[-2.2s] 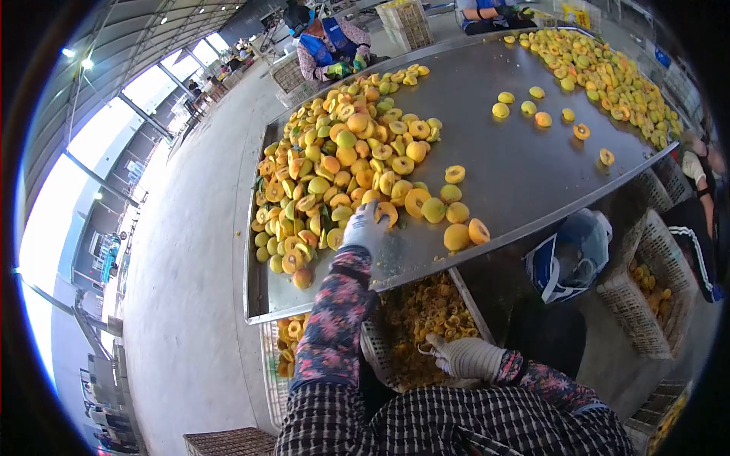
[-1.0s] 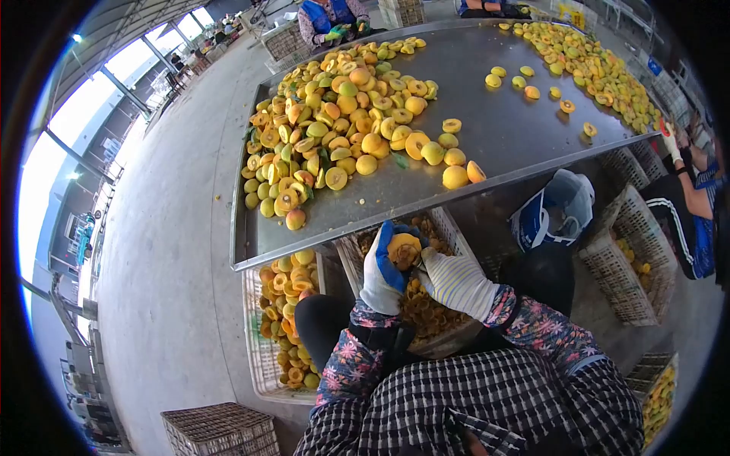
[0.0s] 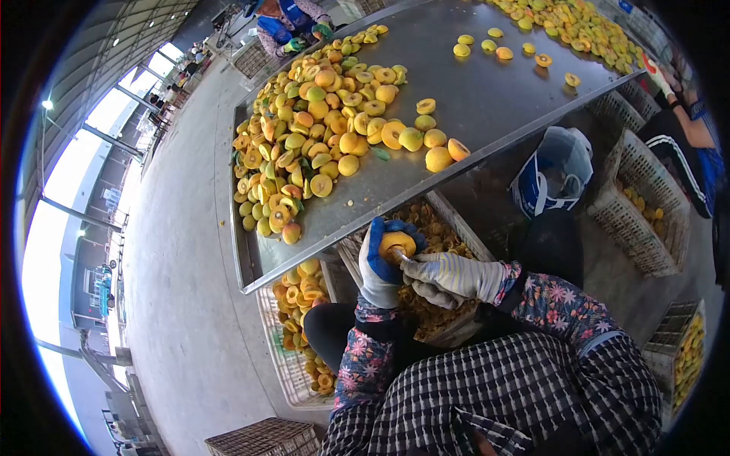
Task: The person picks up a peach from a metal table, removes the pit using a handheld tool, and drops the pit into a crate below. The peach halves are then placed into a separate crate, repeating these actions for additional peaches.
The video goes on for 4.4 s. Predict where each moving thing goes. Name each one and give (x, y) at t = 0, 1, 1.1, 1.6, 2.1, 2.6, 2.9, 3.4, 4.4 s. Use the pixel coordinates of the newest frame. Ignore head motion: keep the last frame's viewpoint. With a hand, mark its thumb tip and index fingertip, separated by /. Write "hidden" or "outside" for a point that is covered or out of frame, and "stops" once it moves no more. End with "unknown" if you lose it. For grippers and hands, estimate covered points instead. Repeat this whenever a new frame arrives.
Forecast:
metal pitting tool: (400, 256) (438, 300) (450, 297) (443, 294) (439, 281) (405, 244) (401, 256) (404, 256) (397, 261)
yellow peach half: (397, 245) (370, 243) hidden hidden hidden hidden hidden hidden hidden
orange-red peach half: (459, 149) (459, 149) (459, 149) (459, 149) (398, 165) (392, 238) (389, 246) (389, 245) (397, 248)
left hand: (376, 224)/(398, 228) (360, 229)/(358, 220) (331, 238)/(324, 234) (450, 138)/(434, 139) (389, 157)/(392, 151) (362, 229)/(380, 216) (359, 235)/(377, 225) (361, 241)/(381, 232) (374, 232)/(398, 231)
right hand: (407, 263)/(410, 286) (450, 304)/(456, 291) (461, 306)/(463, 294) (458, 300)/(460, 292) (453, 300)/(454, 286) (409, 258)/(418, 238) (405, 270)/(414, 249) (407, 274)/(414, 252) (400, 263)/(409, 286)

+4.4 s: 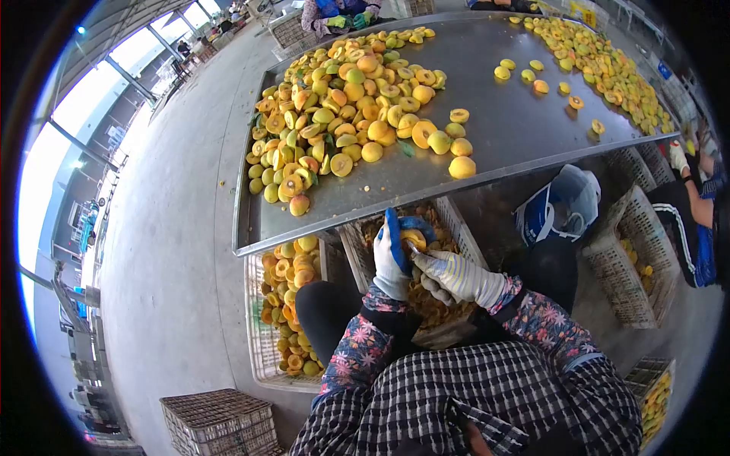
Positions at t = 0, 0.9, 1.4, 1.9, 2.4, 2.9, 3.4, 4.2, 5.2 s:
metal pitting tool: (414, 251) (439, 272) (450, 256) (438, 239) (412, 236) (416, 244) (417, 249) (431, 290) hidden
yellow peach half: (462, 168) (462, 168) (465, 164) (399, 194) (404, 228) (406, 229) (413, 237) hidden hidden
left hand: (396, 218)/(417, 224) (361, 185)/(356, 176) (477, 166)/(459, 150) (372, 175)/(396, 167) (376, 209)/(395, 204) (381, 214)/(400, 210) (399, 210)/(417, 218) (308, 215)/(304, 210) (447, 145)/(443, 133)
right hand: (418, 253)/(419, 278) (448, 283)/(448, 269) (463, 273)/(453, 255) (448, 260)/(453, 246) (418, 257)/(428, 241) (419, 262)/(429, 241) (418, 264)/(415, 270) (445, 304)/(434, 293) (464, 262)/(461, 260)

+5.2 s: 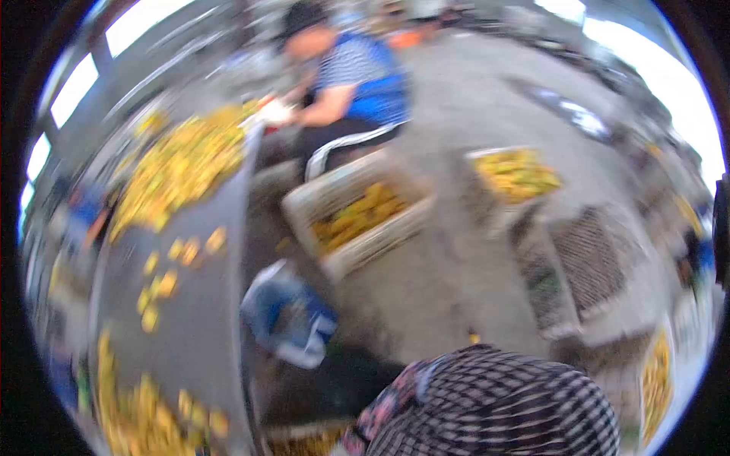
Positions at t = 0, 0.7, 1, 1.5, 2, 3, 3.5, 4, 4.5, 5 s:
left hand: outside/(205, 449) outside outside outside outside outside outside outside outside outside

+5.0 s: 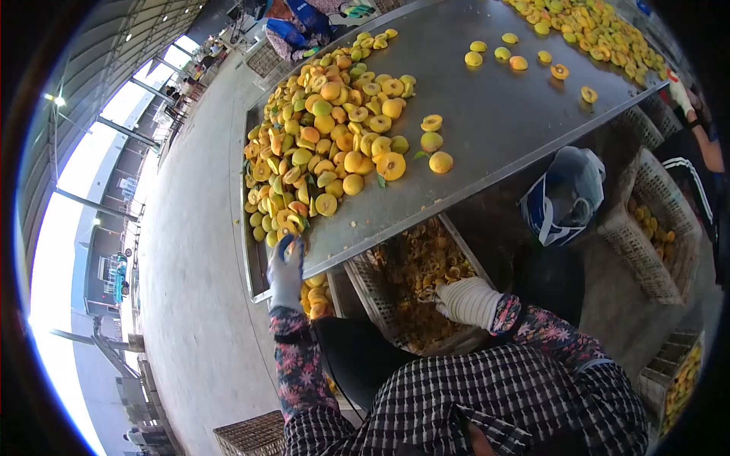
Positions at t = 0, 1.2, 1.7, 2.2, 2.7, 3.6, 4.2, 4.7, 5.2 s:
metal pitting tool: (428, 298) (421, 271) (422, 267) (396, 267) (401, 272) (403, 278) (409, 279) (405, 288) (408, 293)
large orange peach half: (391, 165) (406, 262) (402, 273) (381, 267) (391, 268) (390, 270) (396, 267) (404, 274) (406, 275)
left hand: (296, 244)/(290, 238) (391, 262)/(400, 252) (380, 267)/(394, 252) (355, 272)/(367, 247) (364, 261)/(384, 250) (387, 266)/(385, 256) (367, 259)/(388, 248) (384, 254)/(406, 260) (378, 253)/(408, 258)
right hand: (442, 305)/(447, 294) (421, 275)/(425, 227) (415, 273)/(415, 243) (400, 290)/(408, 275) (405, 295)/(414, 279) (406, 295)/(412, 278) (410, 291)/(419, 276) (403, 300)/(407, 305) (404, 300)/(408, 310)

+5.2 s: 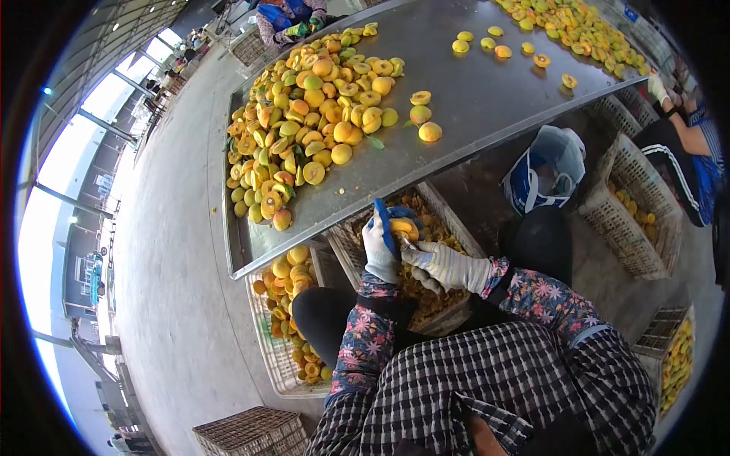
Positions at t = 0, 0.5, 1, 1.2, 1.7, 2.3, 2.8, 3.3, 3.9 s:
metal pitting tool: (407, 244) (405, 250) (430, 260) (428, 249) (427, 251) (394, 226) (395, 244) (400, 248) (394, 241)
yellow peach half: (430, 132) (430, 132) (430, 132) (430, 132) (413, 140) (387, 220) (385, 231) (392, 235) (388, 228)
left hand: (375, 203)/(404, 212) (362, 198)/(395, 201) (305, 206)/(292, 204) (395, 146)/(390, 135) (416, 126)/(416, 121) (379, 214)/(386, 197) (362, 211)/(391, 211) (358, 209)/(397, 220) (351, 204)/(384, 209)
right hand: (403, 251)/(406, 265) (410, 262)/(406, 248) (434, 264)/(445, 269) (441, 256)/(440, 249) (441, 263)/(442, 252) (402, 243)/(411, 225) (401, 258)/(408, 242) (404, 262)/(408, 246) (402, 245)/(399, 267)

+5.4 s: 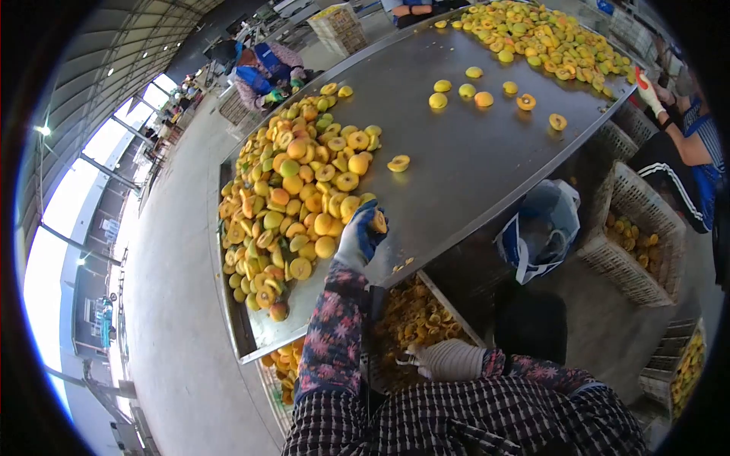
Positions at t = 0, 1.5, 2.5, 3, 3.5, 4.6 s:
metal pitting tool: (406, 360) (378, 345) (382, 355) (370, 362) (353, 377) (379, 375)
yellow-green peach half: (376, 221) (364, 332) (376, 340) (375, 340) (361, 353) (348, 340)
left hand: (371, 213)/(375, 203) (348, 331)/(365, 321) (362, 322)/(377, 321) (359, 330)/(369, 318) (330, 335)/(361, 346) (315, 328)/(337, 329)
right hand: (421, 368)/(416, 353) (380, 360)/(385, 338) (380, 366)/(376, 351) (369, 374)/(377, 373) (361, 379)/(365, 392) (378, 379)/(386, 382)

